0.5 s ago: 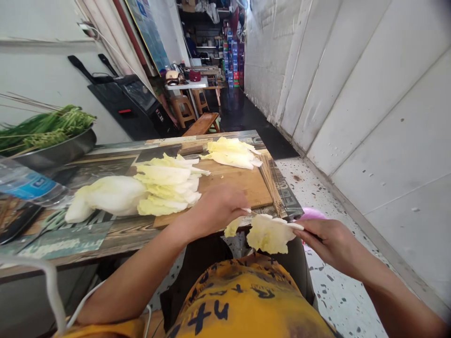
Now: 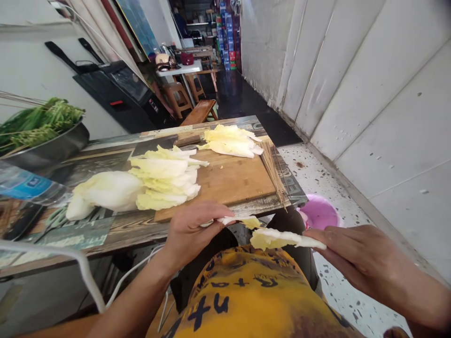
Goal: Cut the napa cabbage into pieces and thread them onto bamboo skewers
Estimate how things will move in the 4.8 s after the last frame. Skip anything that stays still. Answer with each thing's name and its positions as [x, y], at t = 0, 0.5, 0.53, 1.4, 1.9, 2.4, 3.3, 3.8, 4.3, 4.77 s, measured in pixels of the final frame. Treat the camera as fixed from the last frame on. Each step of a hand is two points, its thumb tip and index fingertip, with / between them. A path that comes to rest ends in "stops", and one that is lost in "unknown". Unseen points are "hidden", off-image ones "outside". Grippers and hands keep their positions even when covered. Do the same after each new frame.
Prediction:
bamboo skewer of cabbage leaves: [280, 239] [277, 243] [277, 243] [280, 244] [279, 244] [280, 240] [278, 244] [267, 246] [262, 199] [205, 195]
napa cabbage leaf piece: [238, 221] [242, 225] [242, 225] [246, 225] [245, 225] [247, 220] [243, 231] [248, 241] [238, 188] [178, 188]
left hand: [230, 219]/[236, 220] [225, 224]/[236, 225] [225, 224]/[236, 225] [228, 226]/[238, 227] [228, 227]/[237, 227] [232, 231]/[241, 225] [238, 231]/[247, 231] [240, 233]/[249, 235] [230, 217]/[222, 183] [145, 200]/[192, 169]
right hand: [320, 252]/[304, 244] [314, 253]/[297, 245] [315, 253]/[297, 246] [317, 257]/[303, 254] [316, 259]/[304, 256] [315, 255]/[303, 248] [309, 252]/[296, 247] [293, 247]/[283, 247] [295, 211]/[288, 211] [240, 231]/[224, 212]

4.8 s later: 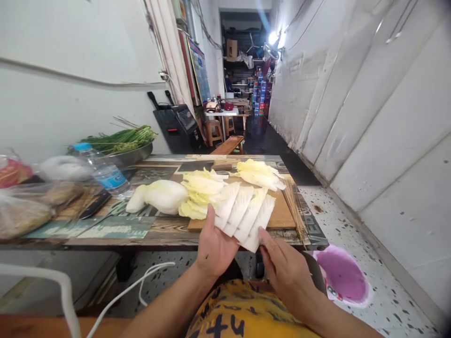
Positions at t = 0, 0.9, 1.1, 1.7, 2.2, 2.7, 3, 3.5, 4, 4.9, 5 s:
bamboo skewer of cabbage leaves: [244, 212] [242, 164] [224, 150] [170, 137] [163, 169] [167, 171] stops
napa cabbage leaf piece: [225, 203] [225, 151] [211, 140] [170, 161] [153, 170] [158, 171] stops
left hand: [210, 206]/[239, 191] [211, 238]/[214, 254] [210, 233]/[202, 251] [210, 240]/[201, 252] [208, 236]/[197, 249] [215, 231]/[203, 246] [247, 234]/[234, 248] [267, 206]/[272, 200] [267, 204]/[268, 205] stops
right hand: [267, 251]/[259, 229] [283, 185]/[280, 187] [258, 162]/[260, 168] [186, 148]/[190, 146] [193, 161]/[193, 158] [267, 184]/[267, 181] [268, 188]/[269, 184] [294, 197]/[293, 198] [298, 201]/[301, 199] stops

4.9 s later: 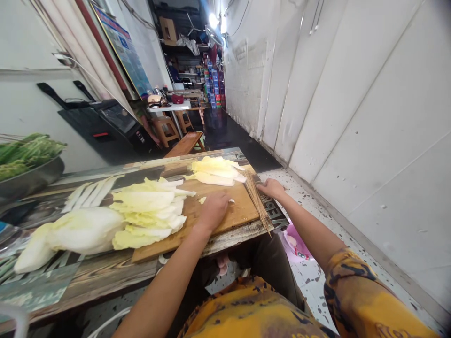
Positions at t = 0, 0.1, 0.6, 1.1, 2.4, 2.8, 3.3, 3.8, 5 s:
thin bamboo skewer: hidden hidden hidden hidden [265, 226] [266, 228] [287, 235] [295, 238] [284, 246]
napa cabbage leaf piece: [216, 200] [216, 200] [215, 200] [228, 203] [209, 237] [212, 240] [219, 248] [222, 245] [223, 256]
left hand: [228, 201]/[232, 201] [227, 201]/[232, 202] [228, 200]/[232, 201] [225, 209]/[231, 201] [213, 216]/[214, 218] [215, 220]/[216, 220] [220, 242]/[225, 243] [222, 245]/[225, 245] [223, 254]/[226, 256]
right hand: [261, 187]/[263, 184] [260, 188]/[263, 185] [262, 187]/[265, 183] [264, 189]/[266, 185] [260, 230]/[244, 223] [262, 230]/[246, 225] [271, 242]/[251, 240] [276, 246]/[256, 241] [264, 256]/[248, 249]

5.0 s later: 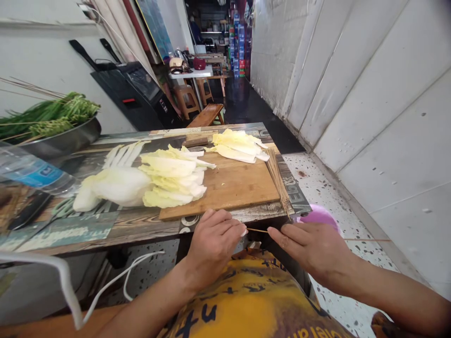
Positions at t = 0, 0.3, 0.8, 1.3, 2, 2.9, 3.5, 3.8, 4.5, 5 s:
thin bamboo skewer: [314, 236] [299, 239] [288, 232] [293, 231] [307, 208] [300, 221] [308, 223] [299, 226] [305, 210] [311, 211]
napa cabbage leaf piece: [244, 232] [253, 241] [272, 234] [278, 228] [290, 200] [277, 211] [281, 212] [274, 213] [287, 203] [293, 206]
napa cabbage leaf piece: hidden hidden hidden [249, 159] [237, 180] [245, 194] [248, 193] [251, 195] [276, 193] [281, 202]
napa cabbage leaf piece: hidden hidden hidden hidden [236, 158] [236, 158] [236, 158] [236, 158] [240, 159] [251, 167]
left hand: [243, 230]/[247, 232] [255, 237]/[256, 240] [274, 229]/[267, 232] [249, 162]/[252, 158] [232, 180]/[238, 178] [231, 205]/[236, 200] [239, 205]/[244, 204] [245, 211]/[249, 208] [237, 158]/[240, 159] [251, 168]/[247, 171]
right hand: [287, 240]/[270, 230] [268, 242]/[260, 239] [284, 233]/[280, 242] [301, 238]/[285, 227] [316, 216]/[299, 202] [308, 226]/[289, 215] [309, 229]/[290, 216] [300, 228]/[283, 214] [311, 217]/[297, 203] [319, 217]/[308, 209]

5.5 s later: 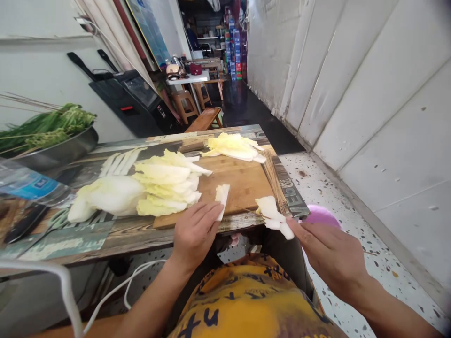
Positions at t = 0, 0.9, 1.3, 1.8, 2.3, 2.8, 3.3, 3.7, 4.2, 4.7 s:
thin bamboo skewer: [294, 228] [290, 232] [294, 231] [293, 230] [290, 231] [292, 231] [290, 231] [291, 231] [293, 234] [300, 238]
napa cabbage leaf piece: [282, 225] [266, 229] [270, 228] [269, 228] [266, 229] [269, 230] [267, 230] stops
napa cabbage leaf piece: [268, 211] [253, 215] [257, 215] [256, 214] [253, 214] stops
left hand: [217, 216]/[227, 208] [210, 219]/[219, 211] [217, 220]/[225, 213] [216, 226]/[222, 219] [214, 223]/[220, 215] [212, 220]/[218, 213] [208, 218]/[214, 212] [209, 219]/[216, 214] [211, 222]/[217, 214] [216, 226]/[223, 215]
right hand: [306, 235]/[288, 221] [292, 240]/[268, 224] [297, 235]/[274, 223] [299, 234]/[276, 222] [293, 235]/[272, 224] [299, 237]/[275, 224] [297, 236]/[272, 224] [295, 237]/[272, 225] [298, 239]/[271, 226] [295, 247]/[272, 229]

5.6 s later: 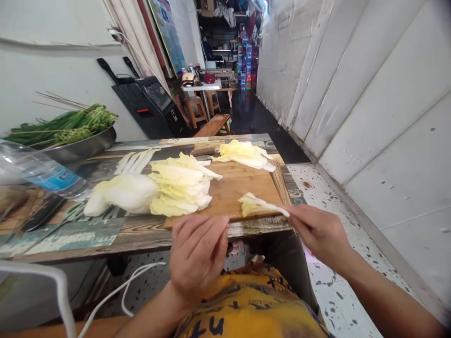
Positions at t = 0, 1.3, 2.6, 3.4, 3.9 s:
thin bamboo skewer: [293, 216] [244, 238] [238, 229] [241, 227] [251, 219]
napa cabbage leaf piece: [266, 208] [238, 199] [237, 197] [242, 198] [244, 199]
napa cabbage leaf piece: [259, 204] [235, 195] [234, 193] [237, 191] [239, 190]
napa cabbage leaf piece: [252, 199] [232, 191] [230, 189] [232, 187] [235, 183]
left hand: [228, 229]/[234, 219] [239, 221]/[235, 212] [227, 223]/[233, 205] [231, 217]/[240, 208] [221, 215]/[227, 197]
right hand: [291, 216]/[280, 213] [245, 242]/[237, 236] [244, 238]/[237, 230] [246, 234]/[239, 229] [260, 227]/[252, 219]

